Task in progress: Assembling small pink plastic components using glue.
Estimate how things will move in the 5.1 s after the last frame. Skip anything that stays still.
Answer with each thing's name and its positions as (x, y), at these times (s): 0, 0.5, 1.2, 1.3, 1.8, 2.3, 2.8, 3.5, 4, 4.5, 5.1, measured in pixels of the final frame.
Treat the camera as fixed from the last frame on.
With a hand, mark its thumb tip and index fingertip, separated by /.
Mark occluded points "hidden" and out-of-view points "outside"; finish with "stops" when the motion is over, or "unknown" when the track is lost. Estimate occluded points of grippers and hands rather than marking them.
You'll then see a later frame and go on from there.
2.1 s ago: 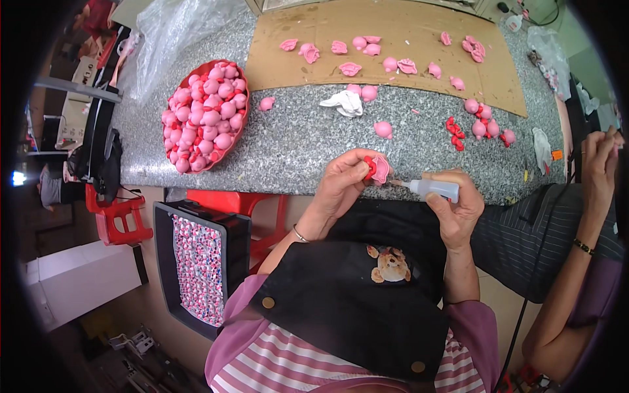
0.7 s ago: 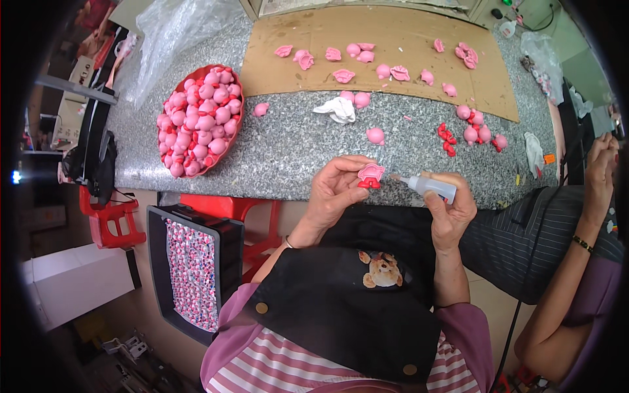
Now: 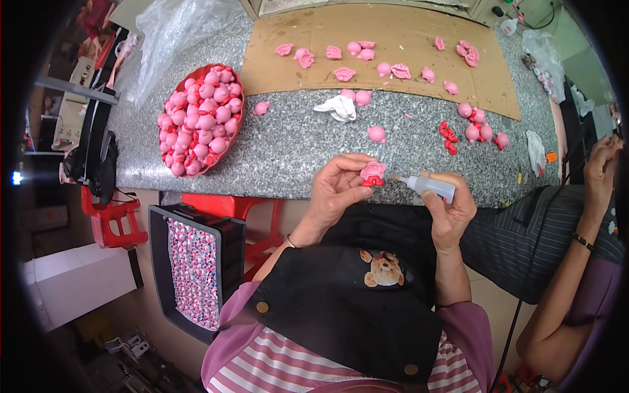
small glue bottle: (431, 187) (431, 186) (428, 202) (428, 201) (477, 197) (494, 183) stops
pink toy half shell with red feet: (372, 173) (373, 173) (375, 173) (376, 173) (367, 168) (363, 159) (362, 158) (355, 148) (347, 146) (335, 147) (351, 164)
pink plastic half shell: (439, 43) (439, 43) (439, 43) (439, 43) (439, 43) (439, 43) (439, 43) (439, 43) (428, 87) (407, 147) (404, 156)
right hand: (423, 191)/(431, 178) (423, 189)/(431, 175) (417, 207)/(429, 191) (417, 206)/(428, 190) (467, 200)/(479, 187) (471, 198)/(494, 194) (449, 150)/(461, 138) (449, 91)/(448, 84) (439, 51)/(442, 41) (411, 155)/(413, 137) (414, 165)/(411, 148)

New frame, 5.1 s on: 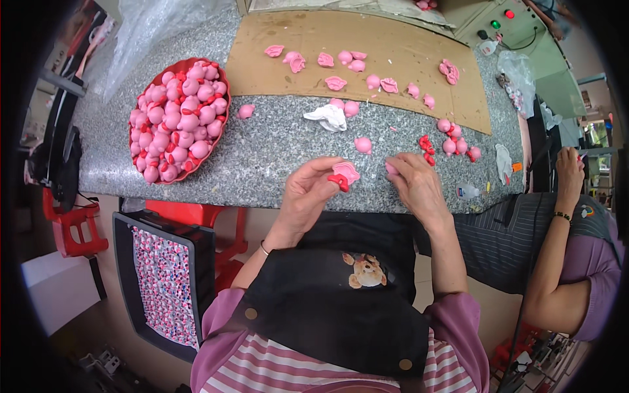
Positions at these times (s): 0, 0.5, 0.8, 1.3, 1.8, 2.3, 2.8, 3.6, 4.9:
pink toy half shell with red feet: (344, 175) (362, 181) (368, 184) (371, 186) (369, 188) (370, 189) (370, 194) (369, 196) (372, 190)
pink plastic half shell: (391, 168) (379, 183) (380, 183) (382, 186) (380, 188) (381, 190) (380, 195) (379, 198) (380, 191)
left hand: (335, 187)/(339, 160) (354, 189)/(357, 167) (363, 194)/(367, 173) (366, 197)/(372, 179) (365, 198)/(372, 181) (365, 199)/(373, 183) (364, 203)/(372, 186) (362, 206)/(370, 190) (363, 197)/(363, 187)
right hand: (396, 176)/(395, 160) (375, 194)/(383, 175) (374, 194)/(381, 176) (377, 197)/(382, 180) (376, 198)/(383, 181) (377, 200)/(382, 184) (375, 204)/(382, 189) (376, 207)/(382, 196) (386, 195)/(386, 189)

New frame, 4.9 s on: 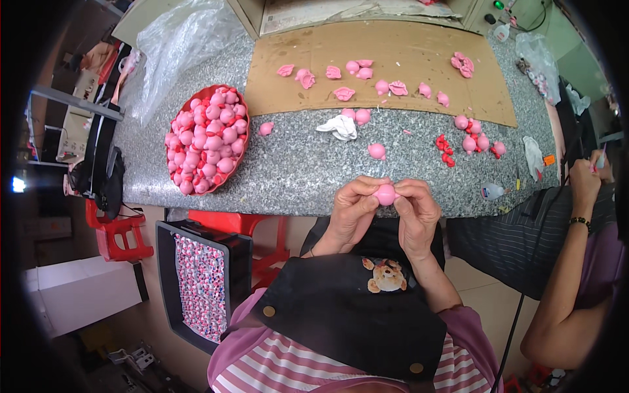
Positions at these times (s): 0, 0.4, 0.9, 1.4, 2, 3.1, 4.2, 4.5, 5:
pink toy half shell with red feet: (382, 195) (379, 193) (382, 193) (383, 193) (388, 188) (388, 193) (317, 167) (324, 170) (336, 176)
pink plastic half shell: (387, 195) (384, 194) (387, 194) (385, 194) (386, 193) (386, 196) (315, 170) (323, 173) (335, 178)
crumpled white tissue: (339, 127) (339, 127) (339, 127) (339, 127) (339, 127) (339, 127) (338, 129) (311, 175) (325, 131)
left hand: (374, 202)/(373, 191) (373, 202)/(376, 185) (381, 209)/(384, 183) (378, 201)/(386, 187) (386, 201)/(387, 179) (385, 202)/(390, 183) (322, 177)/(313, 164) (325, 182)/(312, 161) (343, 185)/(315, 159)
right hand: (397, 199)/(397, 192) (378, 208)/(386, 181) (380, 203)/(387, 182) (381, 203)/(387, 181) (394, 196)/(391, 178) (392, 199)/(384, 182) (349, 139)/(341, 127) (330, 177)/(314, 167) (338, 126)/(339, 123)

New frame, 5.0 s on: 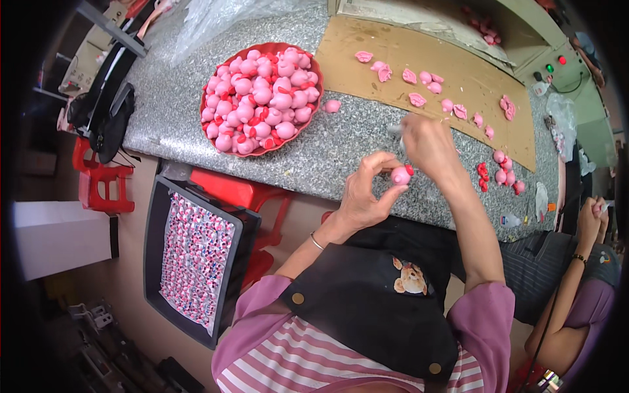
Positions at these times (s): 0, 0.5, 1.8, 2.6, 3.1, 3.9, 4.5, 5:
pink toy half shell with red feet: (401, 175) (390, 157) (385, 165) (396, 158) (400, 160) (388, 163) (402, 181) (403, 187)
pink plastic half shell: (399, 177) hidden (388, 169) (399, 158) (404, 160) (391, 161) (404, 180) (405, 187)
crumpled white tissue: (396, 129) (384, 166) (385, 146) (389, 130) stops
left hand: (402, 185)/(387, 153) (387, 173)/(375, 139) (382, 173)/(379, 148) (395, 171)/(389, 145) (399, 170)/(398, 152) (387, 173)/(388, 160) (397, 190)/(405, 180) (399, 196)/(408, 186)
right hand: (409, 129)/(408, 126) (399, 175)/(399, 162) (391, 148)/(390, 141) (403, 169)/(407, 151) (403, 172)/(408, 150) (391, 172)/(391, 153) (404, 188)/(404, 173) (404, 196)/(405, 180)

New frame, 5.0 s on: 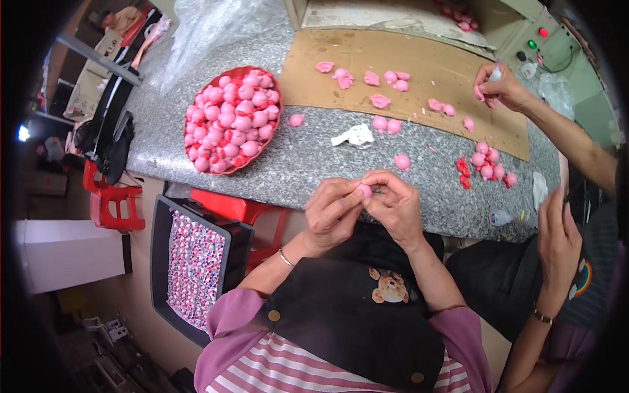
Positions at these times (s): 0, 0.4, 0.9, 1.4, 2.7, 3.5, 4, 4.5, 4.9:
pink toy half shell with red feet: (363, 192) (369, 196) (371, 199) (370, 198) (361, 193) (362, 194) (347, 182) hidden hidden
pink plastic half shell: (365, 191) (371, 195) (373, 198) (372, 197) (364, 192) (365, 192) (349, 181) hidden hidden
left hand: (362, 200)/(364, 190) (367, 203)/(370, 195) (366, 207)/(370, 198) (367, 204)/(371, 197) (368, 197)/(364, 183) (363, 198)/(366, 187) (343, 186)/(343, 173) (230, 105)/(221, 91) (333, 90)/(329, 78)
right hand: (366, 200)/(365, 184) (371, 205)/(370, 189) (370, 207)/(370, 193) (373, 205)/(372, 191) (369, 193)/(369, 185) (366, 196)/(368, 186) (376, 211)/(380, 192) (473, 237)/(486, 237) (483, 236)/(505, 234)

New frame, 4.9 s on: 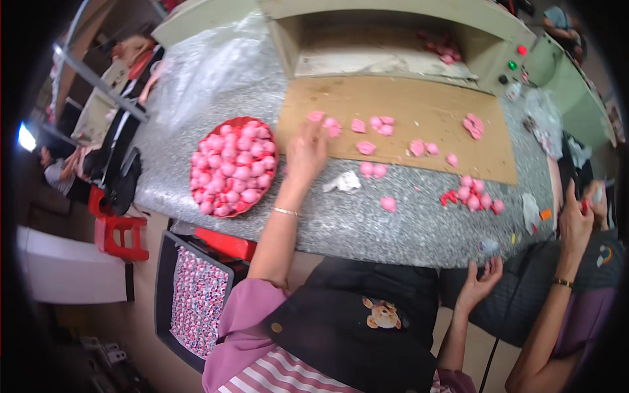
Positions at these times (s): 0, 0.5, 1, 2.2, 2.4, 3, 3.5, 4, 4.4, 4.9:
pink plastic half shell: (334, 130) (330, 131) (376, 232) (390, 220) (394, 225) (388, 230) (390, 231) (399, 229) (408, 231) (405, 228)
left hand: (324, 138)/(320, 127) (337, 130)/(335, 128) (373, 229)/(377, 221) (388, 222)/(392, 212) (392, 228)/(395, 218) (389, 235)/(392, 227) (389, 233)/(392, 229) (396, 232)/(400, 228) (411, 244)/(413, 220) (399, 242)/(408, 218)
right hand: (474, 262)/(497, 257) (471, 263)/(492, 258) (441, 202)/(439, 193) (399, 234)/(405, 218) (399, 235)/(405, 220) (395, 237)/(395, 225) (393, 238)/(395, 228) (400, 236)/(402, 226) (417, 234)/(413, 226) (480, 246)/(498, 238)

